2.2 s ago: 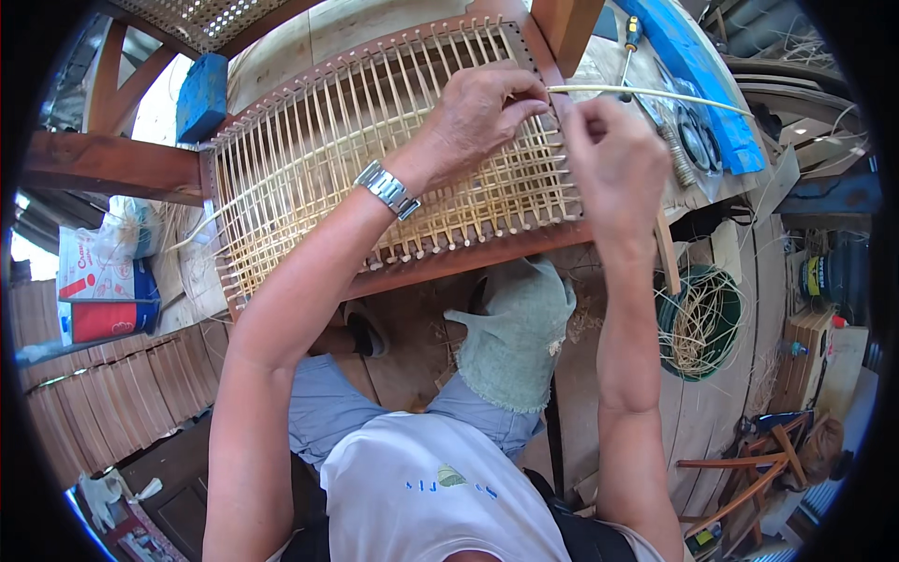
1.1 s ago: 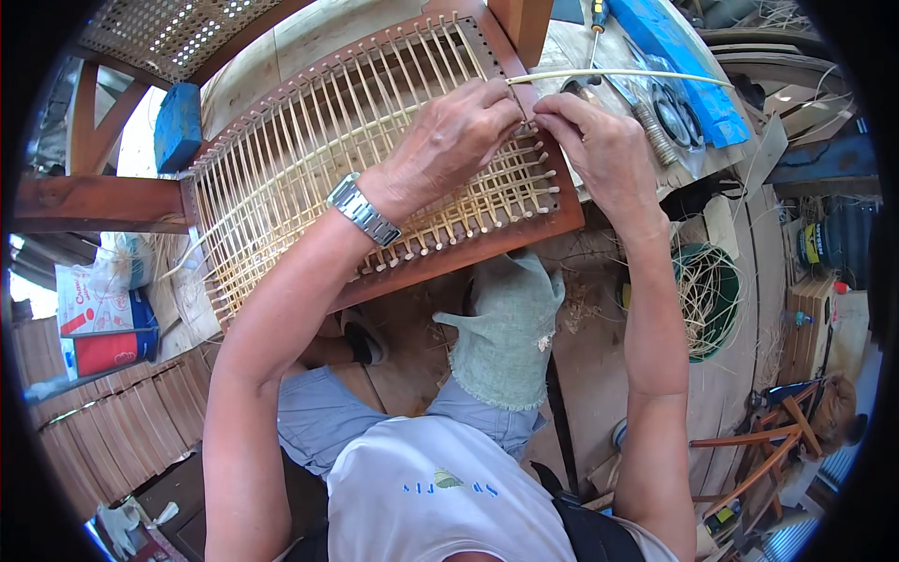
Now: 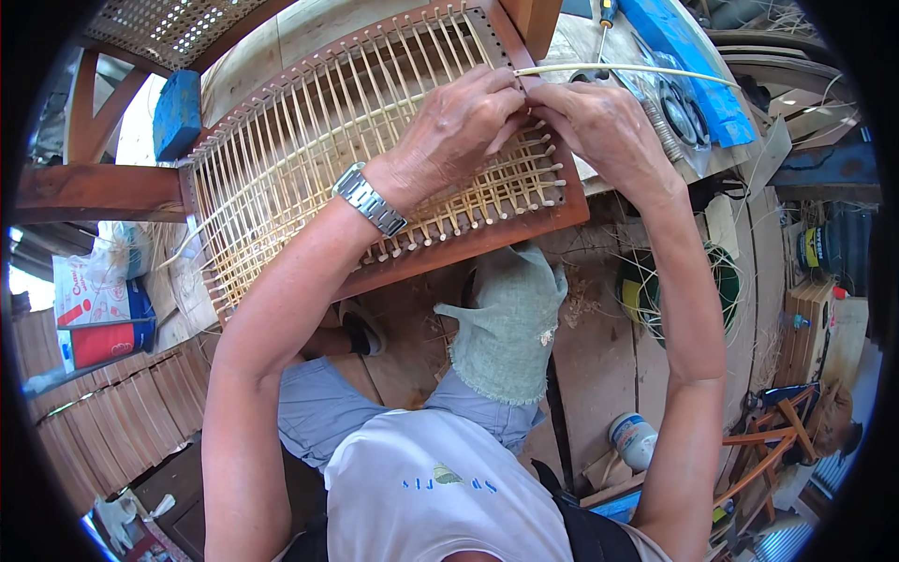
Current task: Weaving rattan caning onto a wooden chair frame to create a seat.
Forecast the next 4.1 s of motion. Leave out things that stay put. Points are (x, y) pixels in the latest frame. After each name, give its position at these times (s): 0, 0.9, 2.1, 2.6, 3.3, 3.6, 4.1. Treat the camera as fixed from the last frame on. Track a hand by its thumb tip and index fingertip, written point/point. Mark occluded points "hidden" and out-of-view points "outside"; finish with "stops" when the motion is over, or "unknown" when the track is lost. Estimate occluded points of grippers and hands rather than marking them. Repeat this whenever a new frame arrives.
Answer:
blue plastic box: (177, 114) (177, 114) (177, 114) (177, 114) (177, 114) (182, 120) (212, 218)
thin rattan strand: hidden hidden (331, 159) (354, 154) (316, 189) (313, 193) hidden
left hand: (517, 119)/(525, 101) (525, 116)/(522, 101) (211, 244)/(209, 247) (201, 251)/(197, 262) (208, 255)/(206, 266) (214, 247)/(209, 255) (215, 247)/(211, 248)
right hand: (546, 107)/(538, 89) (620, 222)/(635, 169) (560, 106)/(565, 96) (551, 104)/(556, 99) (253, 89)/(290, 42) (188, 99)/(219, 76) (237, 217)/(284, 139)

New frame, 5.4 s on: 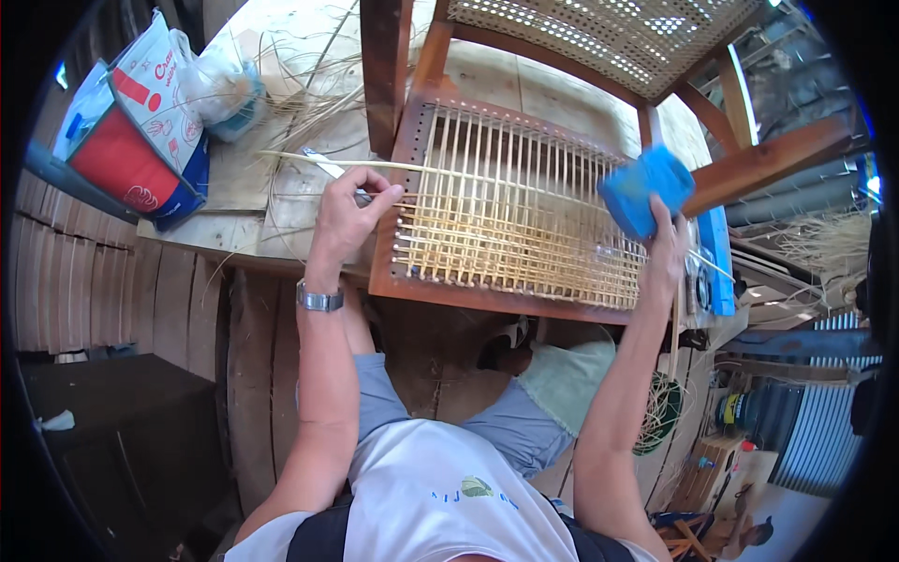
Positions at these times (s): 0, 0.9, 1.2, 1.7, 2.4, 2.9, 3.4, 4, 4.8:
blue plastic box: (646, 192) (448, 61) stops
flat metal blade: (327, 166) (327, 166) (327, 166) (327, 166) (327, 166) (327, 166) (362, 160) (457, 196) (615, 274)
thick pale rattan rod: (520, 185) (532, 188) (542, 196) (551, 202) (547, 207) (547, 207) (547, 207) (547, 207) (526, 199)
thin rattan strand: (514, 214) (534, 221) stops
left hand: (395, 192)/(383, 191) (381, 160)/(366, 148) (379, 174)/(366, 174) (366, 190)/(357, 188) outside (329, 155)/(340, 144) (347, 161)/(340, 153) (287, 118)/(285, 112) (394, 192)/(378, 193)
right hand: (650, 193)/(654, 190) (677, 222)/(683, 226) (671, 239)/(674, 246) (722, 273)/(720, 270) (560, 377)/(561, 369) (450, 421)/(450, 409) (480, 438)/(480, 428) (474, 403)/(475, 390) (650, 296)/(642, 301)

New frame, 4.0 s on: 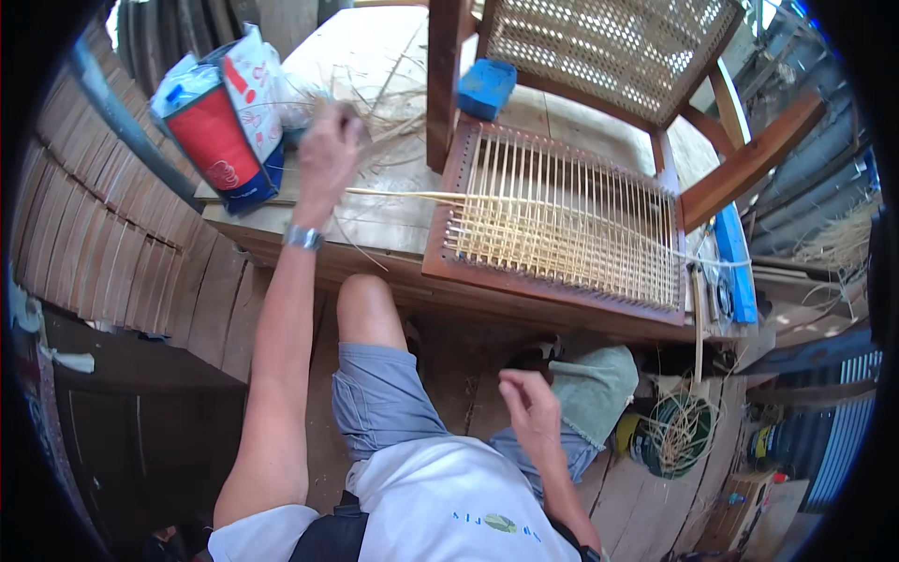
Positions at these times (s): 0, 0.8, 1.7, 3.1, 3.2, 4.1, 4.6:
flat metal blade: (498, 207) (633, 267) (695, 189) (696, 170) (637, 227) (695, 215) hidden
left hand: (363, 127)/(361, 123) (444, 197)/(430, 199) (434, 197)/(417, 199) (432, 199)/(416, 202) (433, 198)/(416, 201) (437, 189)/(430, 189) (437, 189)/(436, 191)
right hand: (506, 387)/(507, 374) (664, 281)/(657, 288) (708, 194)/(711, 202) (698, 189)/(698, 199) (676, 190)/(676, 201) (715, 222)/(715, 233) (676, 174)/(675, 182)

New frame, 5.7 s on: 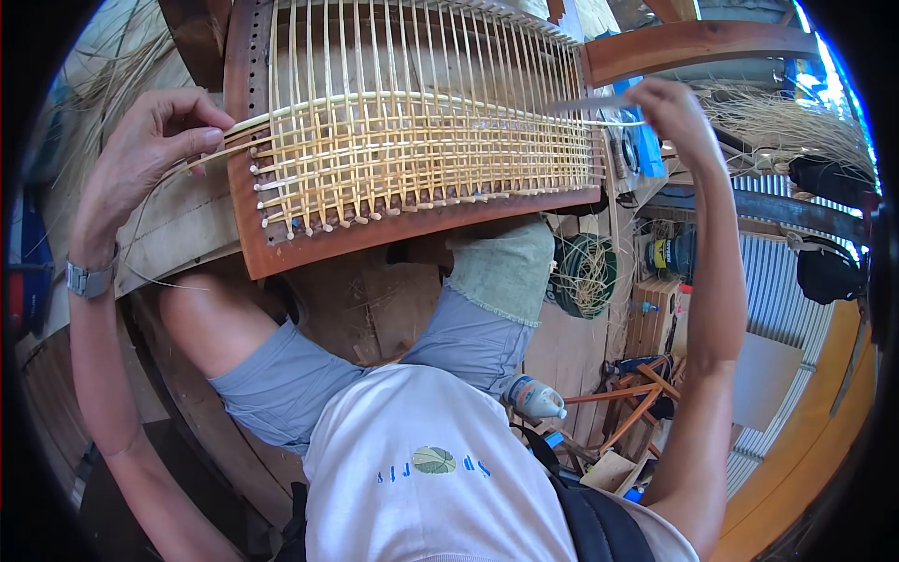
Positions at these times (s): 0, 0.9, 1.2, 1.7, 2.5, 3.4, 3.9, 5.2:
flat metal blade: (590, 103) (611, 100) hidden hidden (579, 64) (571, 85) (402, 65) (383, 92)
thick pale rattan rod: (435, 96) (427, 95) (428, 96) (417, 102) (423, 104) (422, 104) (404, 106) (388, 110)
right hand: (621, 95)/(623, 109) (641, 92)/(638, 102) (569, 28)/(561, 33) (528, 3)/(525, 17) (609, 71)/(599, 77) (622, 71)/(617, 82) (446, 27)/(449, 41) (448, 30)/(454, 49)

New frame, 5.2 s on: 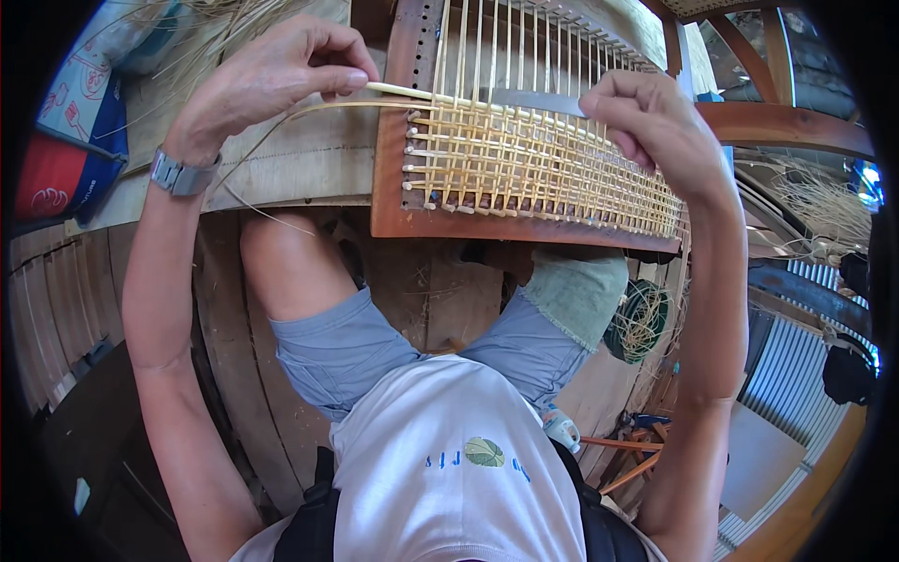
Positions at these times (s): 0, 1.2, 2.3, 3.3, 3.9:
flat metal blade: (537, 101) (643, 111) (694, 58) (527, 108) (533, 167)
thick pale rattan rod: (548, 121) (564, 125) (564, 126) (555, 129) (596, 138)
left hand: (375, 83)/(366, 87) (368, 78)/(363, 78) (365, 87)/(361, 89) (363, 90)/(355, 94) (347, 71)/(332, 72)
right hand: (615, 69)/(612, 86) (696, 103)/(686, 112) (705, 102)/(692, 110) (596, 127)/(590, 139) (696, 181)/(697, 173)

